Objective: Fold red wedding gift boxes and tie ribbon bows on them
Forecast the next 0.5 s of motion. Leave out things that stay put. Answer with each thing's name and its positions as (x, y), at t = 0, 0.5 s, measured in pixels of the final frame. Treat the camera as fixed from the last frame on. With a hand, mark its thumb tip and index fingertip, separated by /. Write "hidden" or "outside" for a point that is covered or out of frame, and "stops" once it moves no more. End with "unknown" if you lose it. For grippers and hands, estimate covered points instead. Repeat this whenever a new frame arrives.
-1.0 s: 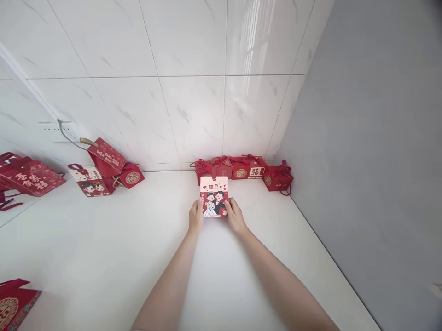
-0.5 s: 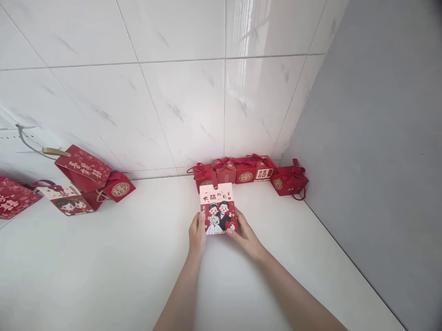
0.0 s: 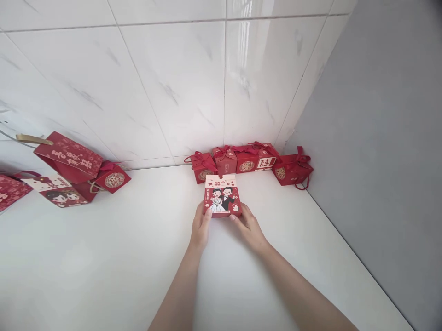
left hand: (210, 208)/(211, 198) (219, 210)/(216, 201)
right hand: (232, 215)/(231, 200) (244, 205)/(234, 199)

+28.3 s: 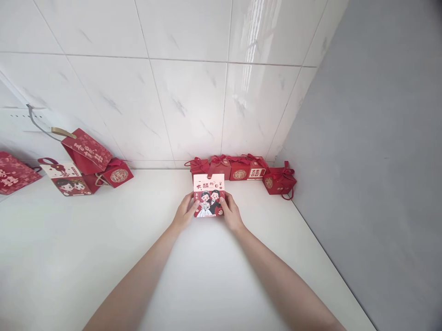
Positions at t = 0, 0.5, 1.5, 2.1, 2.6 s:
left hand: (197, 201)/(198, 191) (196, 199)/(200, 194) (202, 204)/(194, 189) (201, 206)/(208, 196) (201, 207)/(207, 195)

